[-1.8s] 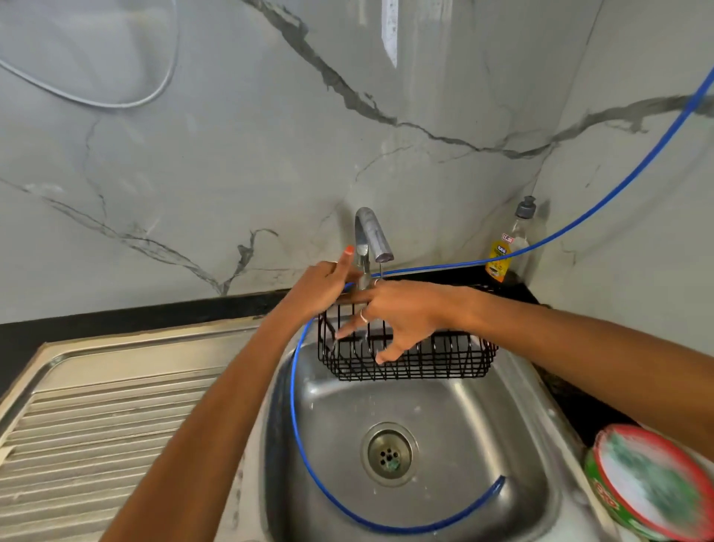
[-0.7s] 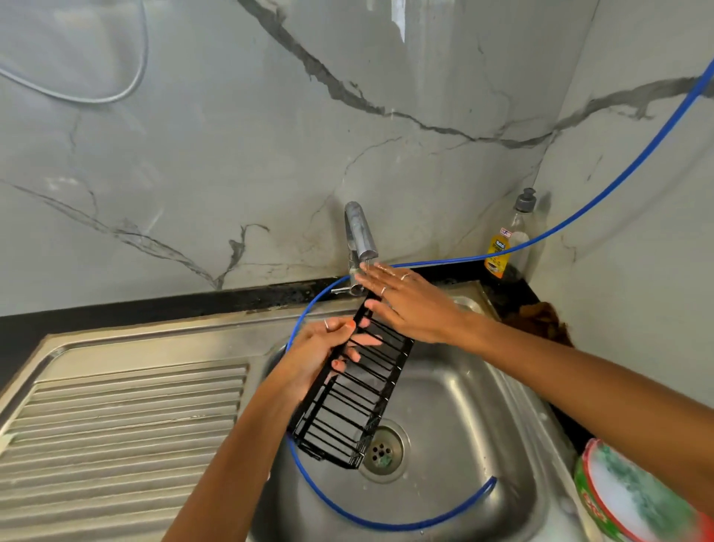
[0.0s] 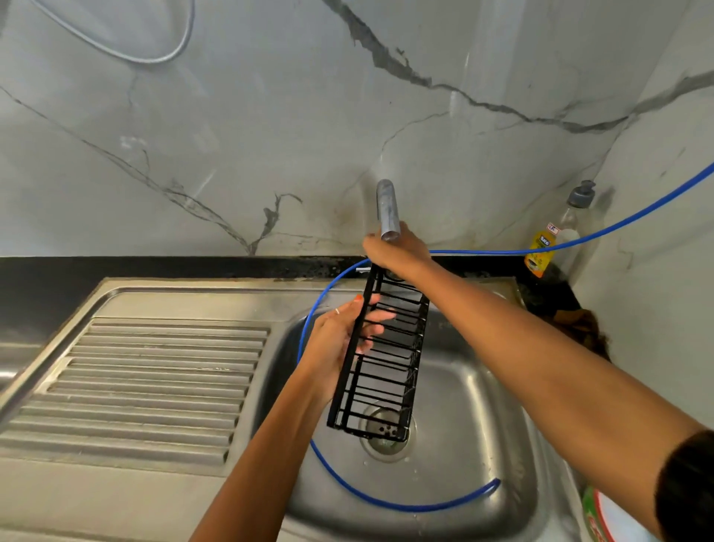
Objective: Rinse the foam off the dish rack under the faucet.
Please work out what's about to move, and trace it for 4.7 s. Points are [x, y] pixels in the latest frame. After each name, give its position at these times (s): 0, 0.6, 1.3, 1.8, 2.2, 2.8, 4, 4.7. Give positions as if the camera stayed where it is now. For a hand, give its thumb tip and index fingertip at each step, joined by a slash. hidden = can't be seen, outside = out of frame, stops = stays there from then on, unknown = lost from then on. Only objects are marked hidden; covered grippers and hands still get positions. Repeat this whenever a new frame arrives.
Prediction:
black wire dish rack: [382, 355] [409, 328] [391, 345] [391, 344] [404, 360] [405, 348] [377, 341] [400, 340]
left hand: [361, 299]/[382, 300] [393, 282]/[409, 283] [355, 309]/[370, 306] [342, 315]/[355, 313] [359, 302]/[344, 317] [367, 318]/[352, 308] [331, 338]/[343, 341] [353, 327]/[357, 318]
right hand: [373, 240]/[380, 244] [389, 269]/[396, 243] [401, 274]/[420, 252] [398, 251]/[394, 280] [377, 284]/[376, 283] [381, 283]/[367, 278] [347, 240]/[352, 244] [394, 280]/[424, 253]

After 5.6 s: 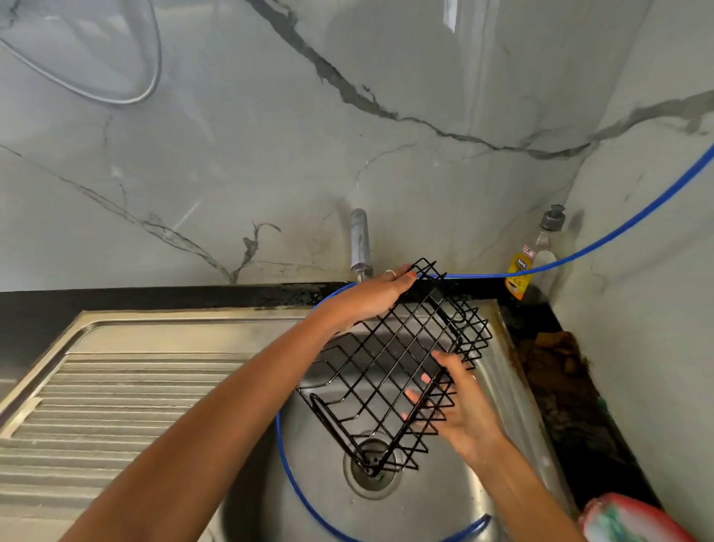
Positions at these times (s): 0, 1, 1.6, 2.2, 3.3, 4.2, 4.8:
black wire dish rack: [396, 367] [388, 382] [374, 373] [364, 351] [384, 386] [394, 382] [356, 381]
left hand: [413, 272]/[411, 263] [363, 282]/[372, 268] [340, 380]/[329, 323] [341, 382]/[302, 307] [321, 319]/[319, 332] [380, 288]/[389, 286] [304, 297]/[313, 302]
right hand: [428, 359]/[424, 357] [416, 356]/[450, 334] [400, 338]/[405, 351] [420, 321]/[420, 360] [423, 359]/[415, 362] [450, 445]/[433, 406] [396, 366]/[398, 360]

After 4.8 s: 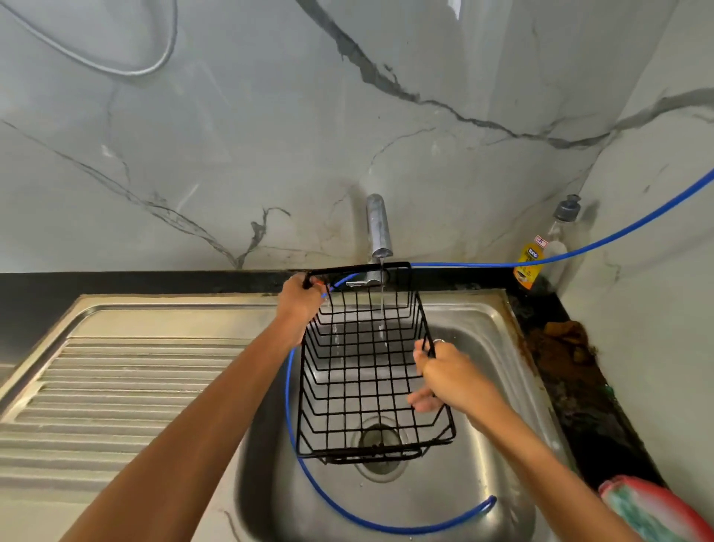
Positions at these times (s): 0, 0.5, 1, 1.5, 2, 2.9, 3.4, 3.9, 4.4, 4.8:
black wire dish rack: [370, 367] [335, 346] [316, 322] [385, 353] [416, 374] [391, 375] [377, 372] [376, 349] [390, 350] [394, 357]
left hand: [317, 283]/[326, 288] [232, 324]/[235, 318] [258, 298]/[206, 275] [334, 310]/[311, 314] [351, 288]/[399, 316] [350, 306]/[374, 301] [337, 308]/[371, 311] [292, 295]/[324, 285] [313, 290]/[317, 312] [346, 322]/[337, 335]
right hand: [413, 352]/[413, 346] [349, 289]/[354, 308] [339, 275]/[364, 305] [374, 309]/[401, 336] [366, 331]/[365, 343] [366, 306]/[369, 271] [342, 271]/[344, 294] [376, 260]/[371, 264] [387, 268]/[388, 282] [366, 266]/[383, 274]

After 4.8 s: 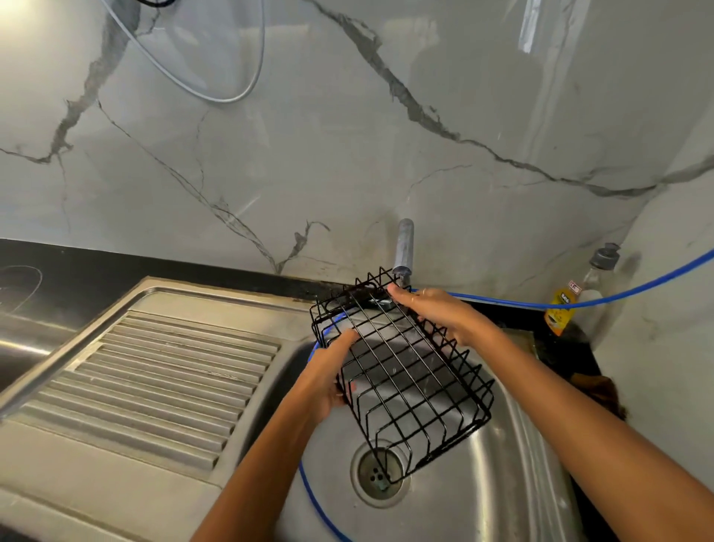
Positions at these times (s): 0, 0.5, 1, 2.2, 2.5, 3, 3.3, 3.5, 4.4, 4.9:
black wire dish rack: [402, 374] [396, 378] [368, 367] [427, 391] [442, 379] [409, 381] [388, 388] [378, 385] [383, 364] [377, 380]
left hand: [361, 331]/[352, 345] [353, 343]/[340, 354] [316, 350]/[327, 361] [421, 296]/[422, 292] [446, 288]/[437, 294] [418, 294]/[413, 313] [381, 294]/[377, 315] [364, 299]/[356, 316] [330, 313]/[323, 343] [324, 347]/[293, 380]
right hand: [386, 282]/[405, 294] [388, 296]/[399, 283] [356, 282]/[352, 288] [453, 397]/[462, 387] [454, 377]/[472, 387] [426, 366]/[445, 375] [402, 365]/[425, 372] [394, 359]/[415, 361] [385, 323]/[386, 311] [374, 283]/[371, 303]

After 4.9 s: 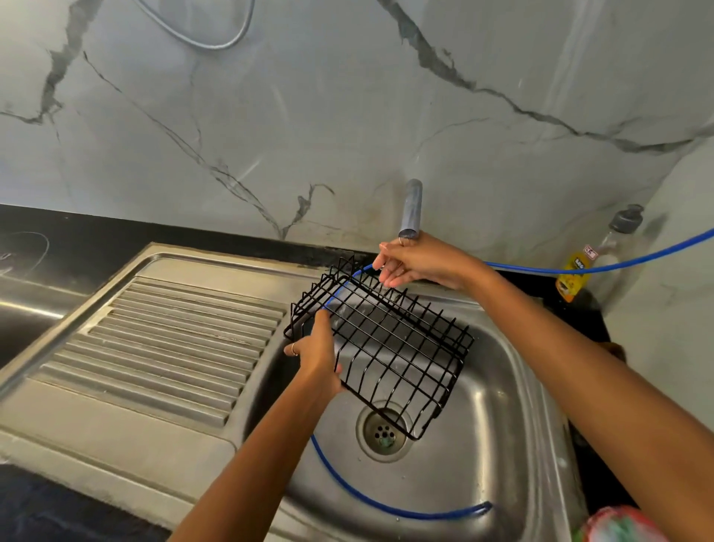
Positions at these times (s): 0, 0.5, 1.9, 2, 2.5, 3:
black wire dish rack: [382, 344] [386, 353] [380, 353] [380, 348] [373, 343] [399, 339]
left hand: [329, 312]/[299, 344] [329, 320]/[302, 353] [328, 311]/[317, 328] [328, 310]/[324, 330] [316, 307]/[317, 324] [335, 299]/[336, 320]
right hand: [380, 247]/[377, 268] [382, 254]/[382, 277] [398, 294]/[369, 297] [400, 285]/[368, 288] [388, 272]/[371, 271] [383, 283]/[394, 263]

